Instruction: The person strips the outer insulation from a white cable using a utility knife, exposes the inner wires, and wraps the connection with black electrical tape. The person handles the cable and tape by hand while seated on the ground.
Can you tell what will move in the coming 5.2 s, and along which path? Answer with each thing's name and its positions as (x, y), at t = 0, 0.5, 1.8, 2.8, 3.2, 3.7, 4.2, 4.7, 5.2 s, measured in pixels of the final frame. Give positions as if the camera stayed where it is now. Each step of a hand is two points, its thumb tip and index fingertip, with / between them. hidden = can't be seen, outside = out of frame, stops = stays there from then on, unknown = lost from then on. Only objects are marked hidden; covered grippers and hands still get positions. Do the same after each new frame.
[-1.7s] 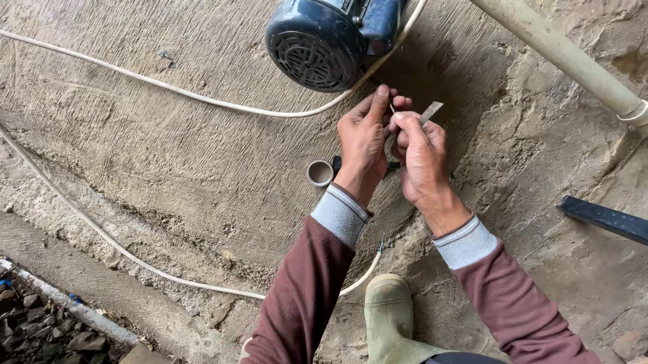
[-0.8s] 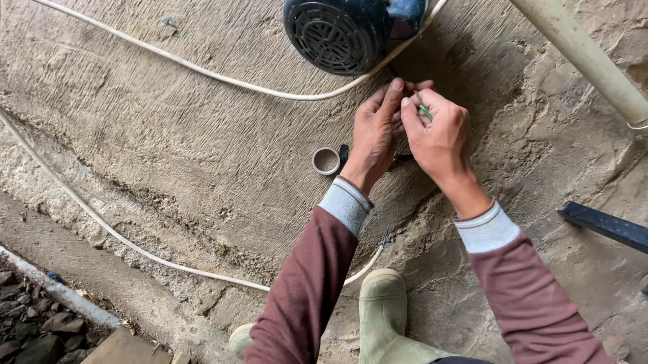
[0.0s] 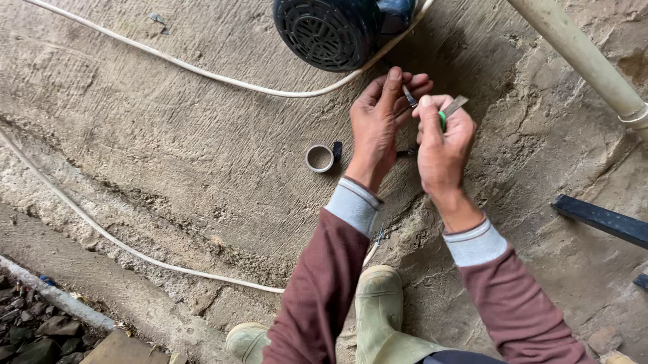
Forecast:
green-handled utility knife: (443, 115) (432, 116) (405, 111) (382, 92) (398, 78) (417, 110) (415, 106) (401, 108) (404, 106)
black motor cable with taped wire ends: (408, 95) (396, 88) (382, 83) (379, 81) (384, 85) (388, 88) (382, 86) stops
left hand: (392, 75)/(406, 77) (393, 110)/(393, 101) (377, 112)/(379, 100) (374, 112)/(374, 99) (378, 109)/(379, 98) (383, 104)/(385, 101) (378, 101)/(383, 95) (377, 100)/(378, 91) (375, 97)/(376, 94)
right hand: (423, 99)/(417, 117) (405, 111)/(397, 108) (389, 94)/(387, 106) (387, 94)/(382, 112) (398, 87)/(391, 100) (385, 107)/(390, 103) (384, 105)/(388, 101) (388, 104)/(385, 105) (383, 104)/(383, 103)

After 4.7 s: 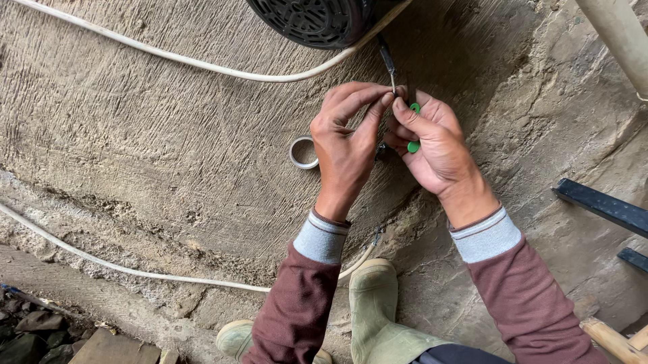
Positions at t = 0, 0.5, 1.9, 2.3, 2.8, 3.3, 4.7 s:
green-handled utility knife: (414, 107) (419, 105) (426, 109) (419, 106) (436, 105) (426, 118) (405, 120)
right hand: (398, 102)/(395, 102) (393, 102)/(392, 100) (405, 103)/(397, 104) (404, 103)/(394, 101) (423, 93)/(409, 98) (413, 98)/(411, 98) (395, 105)/(398, 99)

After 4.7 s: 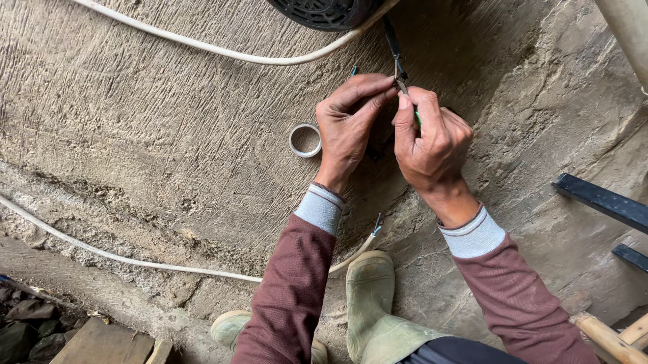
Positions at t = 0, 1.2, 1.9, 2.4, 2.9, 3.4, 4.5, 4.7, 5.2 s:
green-handled utility knife: (413, 111) (412, 114) (435, 88) (428, 109) (429, 80) (447, 100) (432, 93) (429, 95) (423, 95)
black motor cable with taped wire ends: (398, 65) (398, 63) (406, 61) (406, 62) (402, 60) (398, 61) (389, 64) (389, 65) (384, 62)
left hand: (389, 96)/(391, 82) (388, 96)/(392, 81) (403, 88)/(407, 73) (398, 96)/(401, 83) (384, 87)/(395, 75) (391, 93)/(391, 79) (381, 97)/(380, 84) (365, 90)/(379, 87) (372, 78)/(377, 82)
right hand: (404, 96)/(407, 89) (404, 100)/(406, 97) (432, 92)/(426, 79) (413, 92)/(418, 85) (432, 85)/(432, 82) (416, 82)/(412, 83) (392, 80)/(388, 78) (387, 80)/(385, 75) (378, 76)/(376, 74)

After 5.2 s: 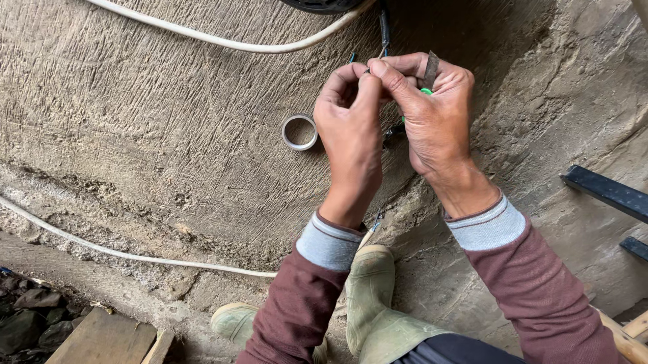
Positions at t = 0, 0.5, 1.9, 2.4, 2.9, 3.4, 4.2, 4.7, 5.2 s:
green-handled utility knife: (427, 88) (433, 72) (424, 119) (427, 97) (429, 75) (432, 68) (391, 54) (390, 57) (416, 62)
black motor cable with taped wire ends: (385, 51) (390, 47) (385, 53) (390, 49) (392, 48) (389, 48) (394, 43) (396, 36) (401, 42)
left hand: (371, 68)/(377, 72) (382, 74)/(365, 65) (358, 77)/(366, 71) (363, 74)/(369, 71) (369, 74)/(372, 72) (367, 72)/(369, 70) (387, 77)/(380, 62) (390, 77)/(387, 67) (386, 79)/(387, 68)
right hand: (378, 67)/(376, 65) (394, 61)/(393, 75) (433, 62)/(419, 63) (411, 52)/(404, 38) (397, 64)/(401, 55) (399, 61)/(402, 58) (397, 54)/(399, 47) (395, 58)/(396, 44) (393, 60)/(392, 49)

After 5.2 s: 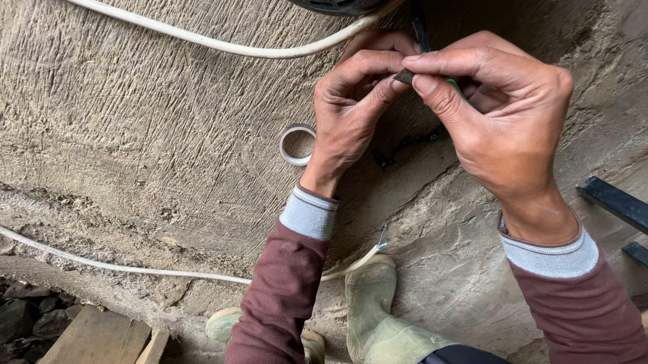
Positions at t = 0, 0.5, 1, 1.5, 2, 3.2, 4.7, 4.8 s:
green-handled utility knife: (446, 81) (408, 69) (437, 77) (405, 73) (407, 67) (440, 72) (436, 103) (435, 105)
black motor cable with taped wire ends: (423, 45) (417, 41) (416, 43) (412, 43) (412, 39) (412, 36) (415, 48) (414, 50)
left hand: (402, 87)/(404, 75) (402, 83)/(402, 70) (400, 82)/(401, 69) (399, 82)/(399, 74) (400, 81)/(400, 69) (399, 76)/(398, 65) (377, 82)/(386, 73) (375, 78)/(384, 70)
right hand: (417, 76)/(418, 63) (414, 69)/(415, 53) (412, 70)/(412, 57) (413, 67)/(411, 57) (413, 66)/(413, 49) (411, 63)/(413, 55) (405, 71)/(412, 61) (403, 72)/(410, 63)

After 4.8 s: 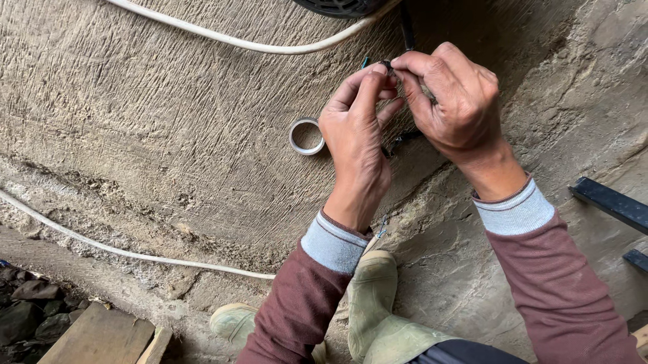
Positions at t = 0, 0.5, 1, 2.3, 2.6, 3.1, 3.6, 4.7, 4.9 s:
green-handled utility knife: (428, 93) (421, 96) (412, 99) (462, 75) (471, 75) (472, 79) (467, 73) (450, 98) (465, 92)
left hand: (377, 71)/(385, 66) (374, 78)/(377, 69) (370, 65)/(377, 65) (396, 57)/(387, 42) (389, 74)/(386, 61) (397, 76)/(392, 71) (406, 75)/(402, 72) (397, 85)/(389, 69) (402, 76)/(399, 64)
right hand: (401, 66)/(406, 56) (391, 66)/(401, 56) (395, 67)/(400, 58) (406, 62)/(408, 60) (407, 55)/(412, 57) (403, 64)/(410, 58) (429, 60)/(420, 60) (408, 79)/(405, 74) (413, 64)/(419, 59)

